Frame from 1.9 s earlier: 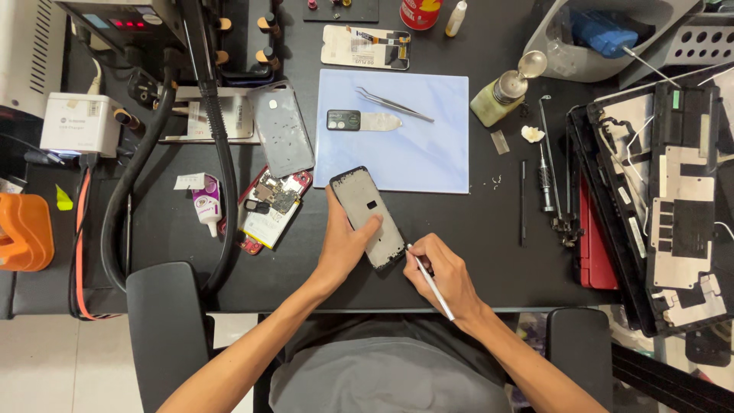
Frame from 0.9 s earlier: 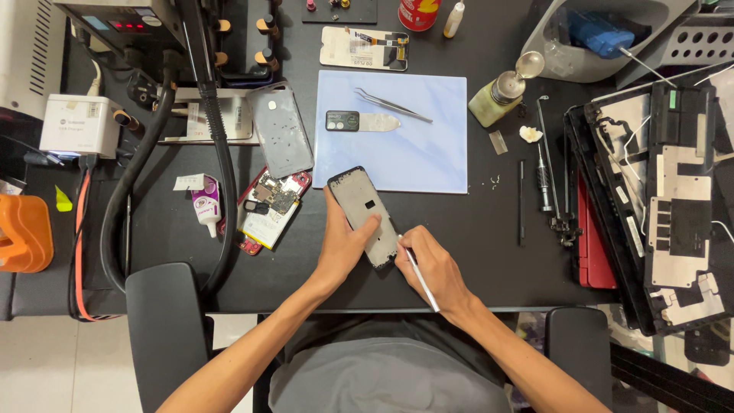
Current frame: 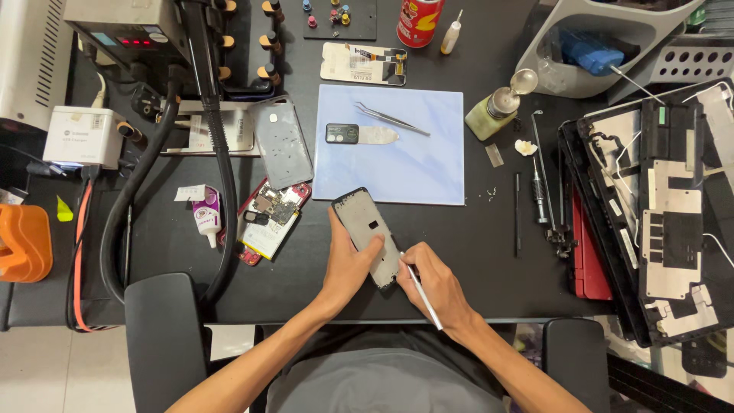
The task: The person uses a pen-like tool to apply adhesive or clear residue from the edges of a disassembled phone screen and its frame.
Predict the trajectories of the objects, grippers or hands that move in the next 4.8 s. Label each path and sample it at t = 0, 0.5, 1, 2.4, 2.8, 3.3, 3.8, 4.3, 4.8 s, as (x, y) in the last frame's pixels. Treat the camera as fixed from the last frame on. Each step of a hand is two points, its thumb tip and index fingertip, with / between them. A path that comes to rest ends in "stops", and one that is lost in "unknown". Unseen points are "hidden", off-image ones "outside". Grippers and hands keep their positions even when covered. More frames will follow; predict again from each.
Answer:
gray and black phone frame: (368, 237) (371, 238) (371, 238) (387, 241) (387, 244) (388, 246) (384, 244) (376, 238) (368, 236)
silver pen-like craft knife: (420, 288) (422, 289) (421, 287) (442, 247) (438, 250) (444, 247) (514, 218) (507, 217) (423, 281)
left hand: (379, 237)/(355, 205) (380, 239)/(355, 205) (381, 238)/(357, 208) (397, 245)/(372, 209) (399, 249)/(372, 213) (399, 248)/(377, 212) (395, 245)/(372, 207) (388, 237)/(360, 200) (375, 227)/(348, 199)
right hand: (399, 265)/(407, 261) (399, 266)/(408, 263) (402, 266)/(409, 260) (407, 248)/(413, 233) (412, 244)/(419, 238) (422, 239)/(428, 237) (503, 201)/(495, 191) (485, 207)/(487, 193) (402, 263)/(406, 252)

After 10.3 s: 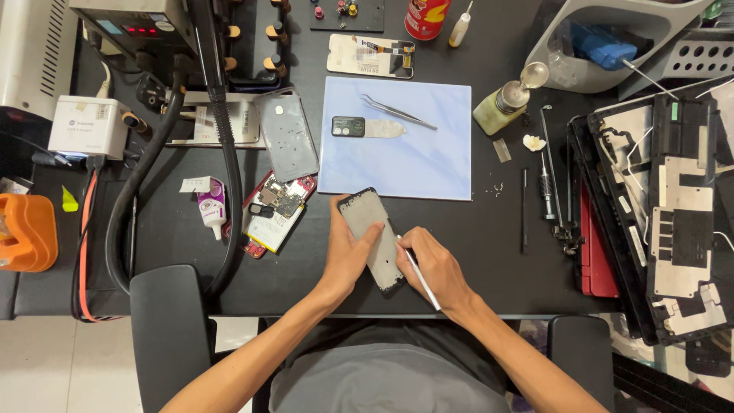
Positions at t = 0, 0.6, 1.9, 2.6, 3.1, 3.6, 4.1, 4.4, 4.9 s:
gray and black phone frame: (372, 240) (372, 240) (373, 239) (373, 241) (374, 243) (377, 246) (389, 246) (400, 255) (415, 257)
silver pen-like craft knife: (416, 271) (423, 279) (425, 284) (421, 278) (418, 270) (427, 284) (459, 255) (454, 249) (445, 247)
left hand: (379, 224)/(358, 194) (379, 224)/(358, 196) (379, 224)/(358, 193) (379, 226)/(358, 194) (380, 227)/(361, 199) (382, 230)/(363, 207) (396, 236)/(372, 210) (405, 252)/(386, 220) (407, 250)/(395, 202)
right hand: (398, 249)/(405, 244) (402, 258)/(412, 257) (405, 263)/(412, 254) (401, 251)/(409, 248) (400, 248)/(406, 240) (404, 258)/(411, 255) (437, 232)/(432, 226) (419, 238)/(421, 232) (424, 232)/(427, 228)

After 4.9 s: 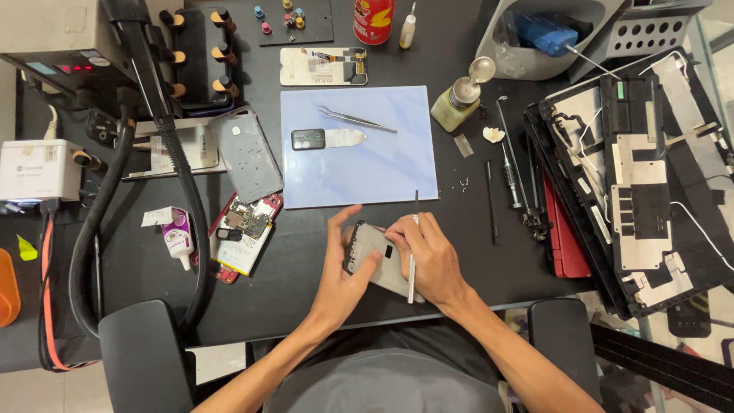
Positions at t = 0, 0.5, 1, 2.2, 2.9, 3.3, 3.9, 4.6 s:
gray and black phone frame: (385, 262) (384, 263) (386, 265) (383, 267) (384, 266) (374, 263) (362, 263) (362, 263)
silver pen-like craft knife: (414, 248) (418, 246) (460, 217) (410, 257) (428, 241) (439, 236) (406, 287) (416, 302)
left hand: (377, 255)/(359, 209) (375, 255)/(370, 211) (371, 253)/(362, 218) (374, 254)/(365, 222) (373, 252)/(364, 222) (365, 247)/(361, 217) (361, 235)/(363, 215) (362, 236)/(364, 216)
right hand: (391, 235)/(394, 231) (400, 229)/(402, 234) (439, 197)/(447, 206) (396, 252)/(395, 237) (402, 241)/(408, 235) (411, 228)/(430, 231) (389, 267)/(394, 261) (395, 276)/(405, 275)

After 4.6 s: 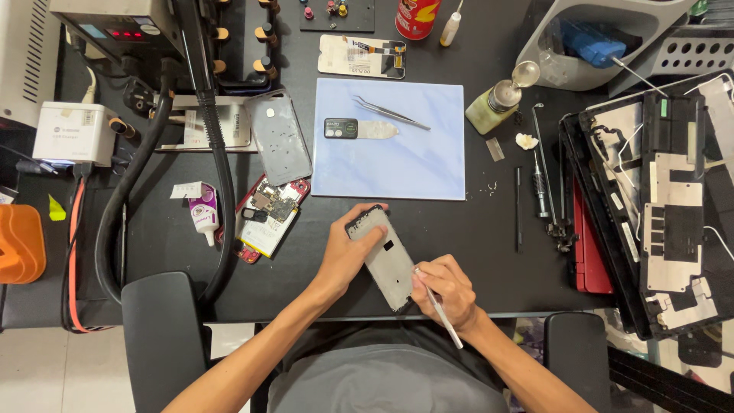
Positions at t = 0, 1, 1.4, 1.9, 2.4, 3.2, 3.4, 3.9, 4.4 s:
silver pen-like craft knife: (434, 301) (422, 290) (423, 286) (422, 285) (427, 273) (425, 287) (425, 287) (421, 284) (419, 282)
right hand: (413, 273)/(425, 272) (403, 272)/(410, 266) (403, 266)/(412, 260) (402, 264)/(411, 260) (407, 248)/(415, 244) (405, 267)/(414, 262) (405, 266)/(413, 261) (401, 264)/(409, 257) (399, 259)/(406, 251)

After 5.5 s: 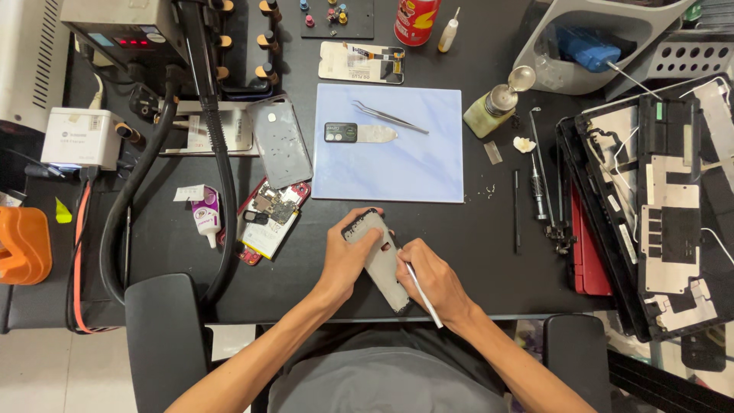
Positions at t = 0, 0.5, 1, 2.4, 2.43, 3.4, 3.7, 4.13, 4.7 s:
gray and black phone frame: (378, 259) (379, 260) (379, 260) (413, 255) (414, 256) (417, 256) (416, 257) (417, 264) (417, 264)
silver pen-like craft knife: (416, 285) (419, 286) (419, 286) (451, 246) (452, 247) (450, 245) (454, 246) (476, 243) (509, 220)
left hand: (377, 232)/(382, 213) (378, 232)/(381, 213) (379, 232)/(383, 213) (410, 230)/(413, 208) (412, 229)/(415, 208) (415, 228)/(419, 213) (413, 229)/(418, 214) (411, 229)/(418, 220) (412, 230)/(420, 220)
right hand: (398, 263)/(404, 254) (401, 262)/(407, 259) (401, 262)/(408, 257) (426, 230)/(430, 223) (428, 230)/(433, 223) (434, 229)/(442, 224) (438, 231)/(446, 225) (469, 214)/(474, 213) (497, 196)/(492, 189)

